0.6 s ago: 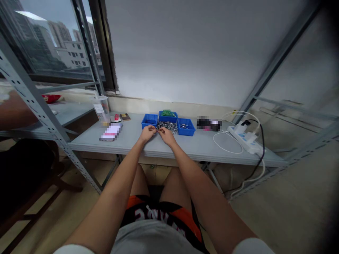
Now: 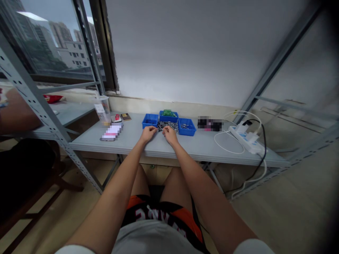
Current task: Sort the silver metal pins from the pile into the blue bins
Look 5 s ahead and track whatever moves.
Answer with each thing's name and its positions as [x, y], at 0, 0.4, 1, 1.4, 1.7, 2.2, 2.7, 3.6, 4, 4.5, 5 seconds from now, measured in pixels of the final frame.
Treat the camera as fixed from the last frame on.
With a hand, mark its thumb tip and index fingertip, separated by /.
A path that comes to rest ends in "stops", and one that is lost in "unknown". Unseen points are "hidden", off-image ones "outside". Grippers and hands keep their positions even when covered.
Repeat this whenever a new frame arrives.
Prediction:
silver metal pin: hidden hidden [165, 130] [167, 129] [171, 125] hidden hidden hidden hidden hidden hidden
thin metal pin: hidden hidden hidden hidden hidden hidden hidden hidden [161, 128] [168, 120] [167, 126]
left hand: [157, 129]/[157, 131] [156, 130]/[157, 131] [157, 130]/[158, 131] [157, 129]/[158, 130] [157, 130]/[158, 130] [157, 131]/[158, 131] [159, 135]/[160, 133] [159, 135]/[158, 132] [160, 131]/[161, 132] [168, 123]/[167, 123] [166, 126]/[165, 127]
right hand: [164, 129]/[163, 130] [164, 129]/[163, 130] [167, 131]/[164, 128] [168, 130]/[165, 128] [170, 127]/[173, 121] [169, 128]/[172, 122] [166, 132]/[164, 131] [165, 132]/[163, 132] [162, 131]/[160, 131] [169, 123]/[167, 123] [170, 128]/[167, 126]

